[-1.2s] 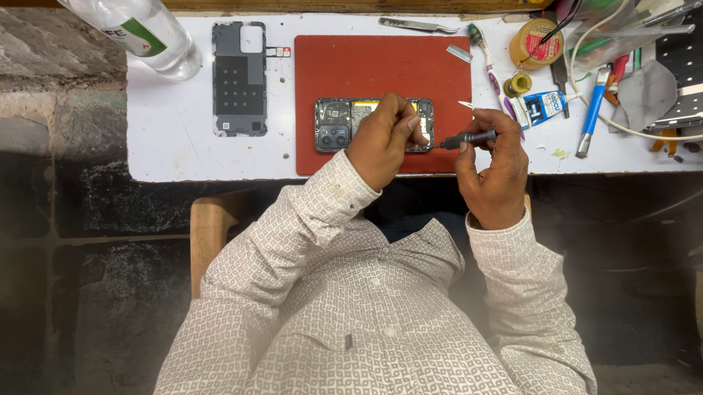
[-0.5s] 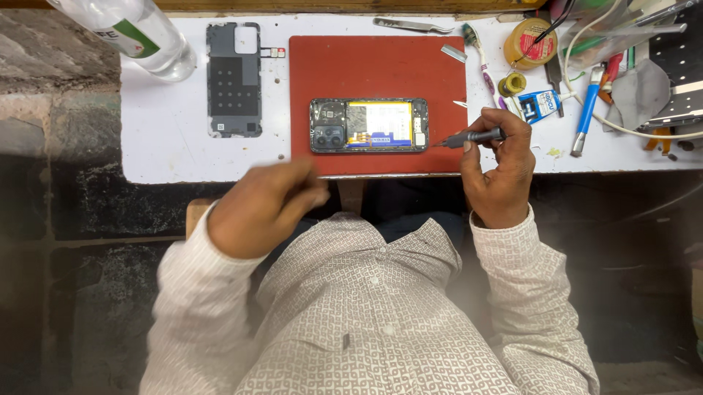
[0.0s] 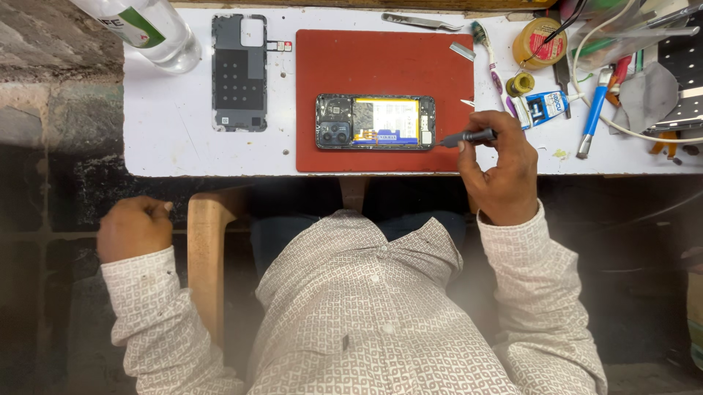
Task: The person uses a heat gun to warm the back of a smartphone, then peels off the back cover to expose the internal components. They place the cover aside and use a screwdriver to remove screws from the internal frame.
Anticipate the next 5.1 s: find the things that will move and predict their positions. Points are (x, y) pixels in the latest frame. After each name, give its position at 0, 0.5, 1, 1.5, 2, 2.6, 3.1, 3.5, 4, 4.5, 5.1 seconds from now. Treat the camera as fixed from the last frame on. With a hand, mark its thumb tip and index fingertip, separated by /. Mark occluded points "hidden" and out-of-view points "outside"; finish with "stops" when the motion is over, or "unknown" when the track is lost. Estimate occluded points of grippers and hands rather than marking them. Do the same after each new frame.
gray precision screwdriver: (465, 137) (488, 129) (532, 167) (610, 173) (601, 157) (479, 143) (471, 140) (468, 141) (455, 131) (455, 136) (451, 136)
small silver strip: hidden hidden (477, 154) (481, 132) (486, 106) stops
left hand: (167, 205)/(161, 211) (350, 171)/(345, 163) (469, 162)/(469, 159) (489, 117)/(489, 117) (437, 115)/(439, 105) (339, 158)/(328, 95) (337, 161)/(318, 90) stops
right hand: (465, 143)/(480, 118) (488, 133)/(522, 112) (532, 169)/(569, 153) (607, 178)/(659, 171) (595, 158)/(648, 150) (470, 149)/(494, 119) (462, 145)/(485, 116) (458, 145)/(478, 122) (448, 143)/(450, 128) (456, 125)/(467, 119) (442, 153)/(442, 121)

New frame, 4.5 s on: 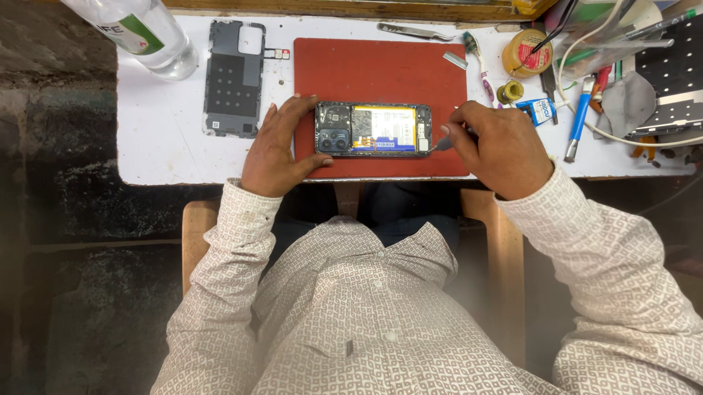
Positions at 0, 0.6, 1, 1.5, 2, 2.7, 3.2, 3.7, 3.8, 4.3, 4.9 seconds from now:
gray precision screwdriver: (447, 142) (445, 141) (445, 143) (455, 150) (473, 130) (452, 126) (454, 116) (454, 117) (447, 125) (457, 123) (463, 115)
left hand: (331, 163)/(314, 100) (331, 163)/(312, 101) (331, 162)/(315, 100) (418, 161)/(413, 143) (338, 93)/(330, 94) (305, 85)/(298, 61) (340, 171)/(321, 102) (339, 172)/(321, 104) (339, 172)/(320, 104) (379, 148)/(372, 119) (320, 80)/(313, 77)
right hand: (448, 130)/(458, 125) (436, 158)/(436, 126) (437, 154)/(434, 130) (459, 158)/(451, 143) (467, 137)/(478, 115) (449, 134)/(451, 116) (438, 128)/(453, 96) (440, 127)/(455, 95) (445, 117)/(448, 105) (459, 133)/(458, 114) (459, 123)/(470, 98)

